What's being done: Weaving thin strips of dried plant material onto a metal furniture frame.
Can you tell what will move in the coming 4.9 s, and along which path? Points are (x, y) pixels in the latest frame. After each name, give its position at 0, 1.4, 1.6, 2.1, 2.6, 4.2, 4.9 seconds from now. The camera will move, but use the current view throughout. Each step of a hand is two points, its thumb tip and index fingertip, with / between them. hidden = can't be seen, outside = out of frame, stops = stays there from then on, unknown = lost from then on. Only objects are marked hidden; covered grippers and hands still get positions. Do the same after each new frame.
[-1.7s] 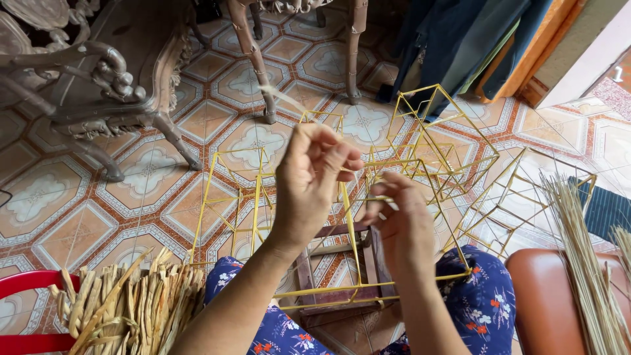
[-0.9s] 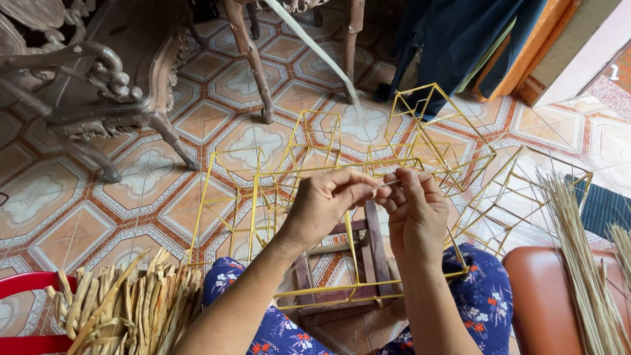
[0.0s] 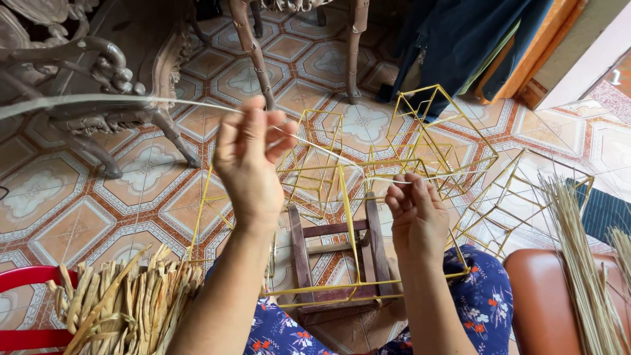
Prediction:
thin pale reed strip: (340, 158) (326, 184) (330, 192) (343, 206) (339, 201) outside outside
left hand: (267, 116)/(275, 109) (325, 183)/(338, 176) (275, 172)/(285, 159) (313, 193)/(331, 199) (225, 181)/(235, 181) (377, 349)/(385, 332) (349, 327)/(353, 313)
right hand: (420, 182)/(409, 178) (354, 204)/(352, 204) (384, 197)/(380, 201) (390, 197)/(386, 198) (425, 200)/(424, 204) outside outside

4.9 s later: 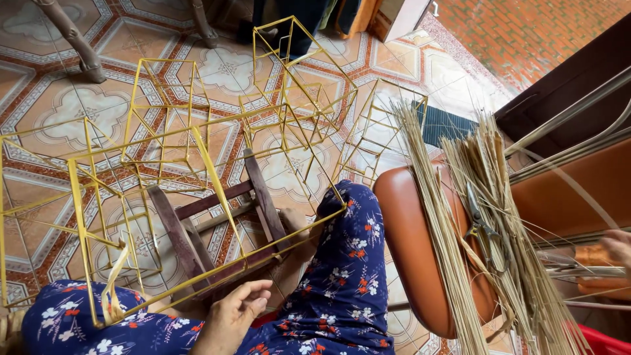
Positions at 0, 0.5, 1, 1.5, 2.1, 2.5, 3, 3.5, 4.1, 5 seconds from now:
yellow metal wire frame: (213, 192) (213, 192) (213, 192) (213, 202) (199, 203) (202, 201) (208, 197) (215, 197) (207, 204) (206, 201)
thin pale reed strip: (582, 192) (466, 195) (332, 199) (174, 203) (136, 237) (134, 237) (135, 220) (151, 221) (134, 246) (117, 252)
flat tan dried fiber strip: (113, 281) (113, 281) (113, 281) (108, 296) (96, 297) (104, 292) (97, 274) (124, 273) (182, 307) (206, 313)
left hand: (263, 300)/(266, 283) (156, 277)/(164, 261) (131, 297)/(121, 295) (151, 297)/(147, 293) (135, 295)/(132, 293) (133, 291)/(128, 291) (141, 284)/(122, 280) (140, 285)/(142, 279) (143, 290)/(144, 301) (139, 287)/(137, 293)

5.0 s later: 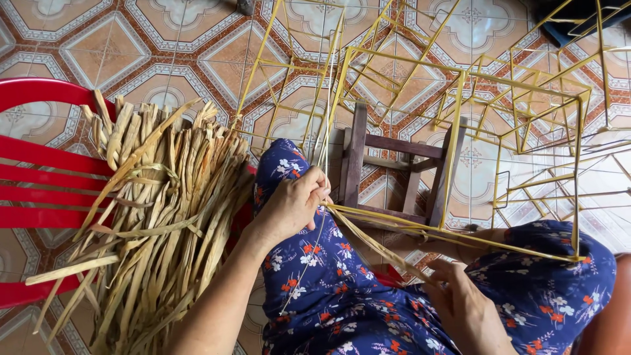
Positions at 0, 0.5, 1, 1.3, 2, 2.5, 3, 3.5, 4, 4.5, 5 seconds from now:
yellow metal wire frame: (451, 150) (452, 148) (457, 154) (454, 150) (455, 150) (449, 152) (451, 146) (455, 150) (427, 147) (424, 146) (430, 145)
thin pale reed strip: (326, 148) (322, 144) (320, 145) (329, 142) (329, 145) (325, 146) (326, 140) (331, 163) (315, 152) (309, 147) (315, 144)
flat tan dried fiber strip: (380, 248) (364, 270) (399, 224) (349, 172) (348, 218) (353, 186) (342, 215) (364, 166) (335, 186) stops
left hand: (327, 187)/(322, 191) (324, 182)/(322, 186) (331, 206)/(324, 196) (336, 195)/(322, 187) (331, 195)/(325, 190) (340, 197)/(332, 198) (332, 181)/(331, 194) (345, 192)/(345, 203) (324, 195)/(324, 203) stops
right hand: (426, 288)/(435, 264) (412, 339)/(399, 329) (451, 195)/(408, 196) (377, 226)/(363, 224) (364, 223)/(349, 236) (356, 231)/(350, 225) (339, 236)/(333, 251) (522, 149)/(489, 134) outside outside outside

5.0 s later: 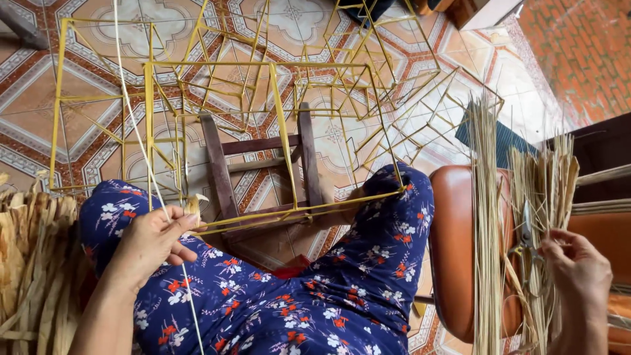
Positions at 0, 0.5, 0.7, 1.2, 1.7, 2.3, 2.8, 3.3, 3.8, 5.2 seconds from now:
thin pale reed strip: hidden hidden (399, 235) (367, 216) (339, 205) (282, 171) (273, 172) (252, 160) hidden (188, 162)
flat tan dried fiber strip: (193, 207) (192, 220) (192, 220) (192, 220) (192, 220) (192, 220) (192, 220) (198, 215) (202, 211) (195, 201)
left hand: (190, 220)/(195, 224) (267, 237)/(274, 224) (377, 256)/(375, 235) (382, 237)/(393, 239) (349, 213)/(362, 216) (304, 194)/(317, 192) (296, 200)/(310, 198) (254, 176)/(268, 154) (191, 211)/(188, 208) (192, 202)/(196, 201)
right hand: (549, 242)/(551, 237) (462, 262)/(457, 253) (414, 277)/(411, 269) (453, 242)/(453, 239) (414, 253)/(404, 246) (529, 189)/(530, 184) (430, 244)/(425, 237) (315, 267)/(303, 254) (440, 75)/(419, 76) (203, 146)/(199, 156)

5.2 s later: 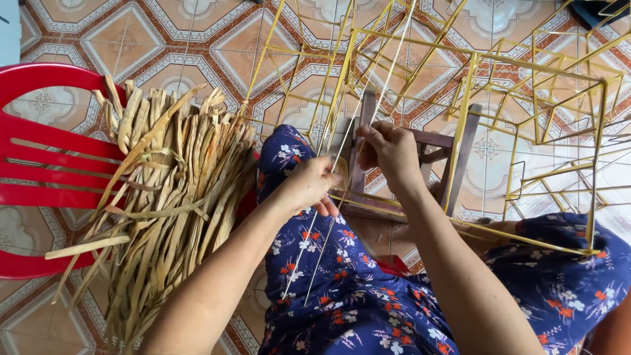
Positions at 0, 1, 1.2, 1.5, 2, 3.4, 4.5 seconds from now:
thin pale reed strip: (347, 138) (359, 145) (350, 142) (344, 148) (350, 152) (363, 146) (355, 144)
flat tan dried fiber strip: (340, 176) (346, 195) (357, 206) (394, 222) (352, 198) (380, 163) (365, 171)
left hand: (339, 175)/(340, 176) (341, 180)/(346, 187) (340, 177)/(344, 187) (349, 197)/(342, 191) (351, 188)/(342, 196) (352, 193)/(348, 201) (348, 188)/(343, 196)
right hand: (366, 127)/(357, 136) (347, 195)/(342, 196) (366, 216)/(362, 230) (389, 175)/(366, 189) (355, 202)/(358, 182) outside outside

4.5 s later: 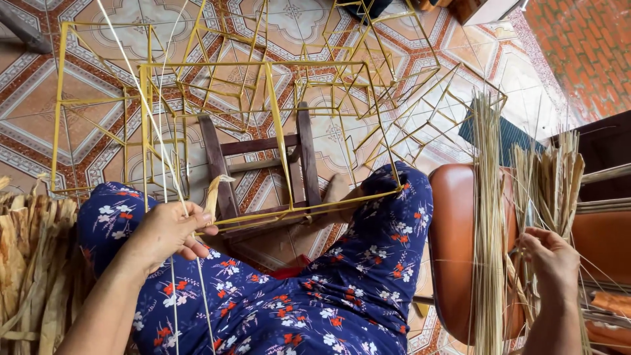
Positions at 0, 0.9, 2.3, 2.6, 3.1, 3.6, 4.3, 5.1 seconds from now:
yellow metal wire frame: (274, 140) (273, 135) (273, 135) (273, 135) (266, 133) (260, 130) (253, 128) (269, 129)
thin pale reed strip: (174, 176) (176, 177) (176, 177) (176, 177) (167, 174) (161, 175) (156, 170) (177, 156)
thin pale reed strip: hidden hidden hidden (334, 106) (262, 108) (223, 127) (204, 156) (214, 156)
flat tan dried fiber strip: (213, 194) (212, 204) (212, 204) (220, 205) (216, 197) (207, 194) (201, 196) (225, 207)
left hand: (207, 215)/(208, 225) (201, 208)/(195, 190) (160, 200)/(158, 186) (213, 208)/(211, 199) (219, 201)/(224, 207) (209, 200)/(215, 204) (205, 201)/(201, 198) (214, 198)/(218, 201)

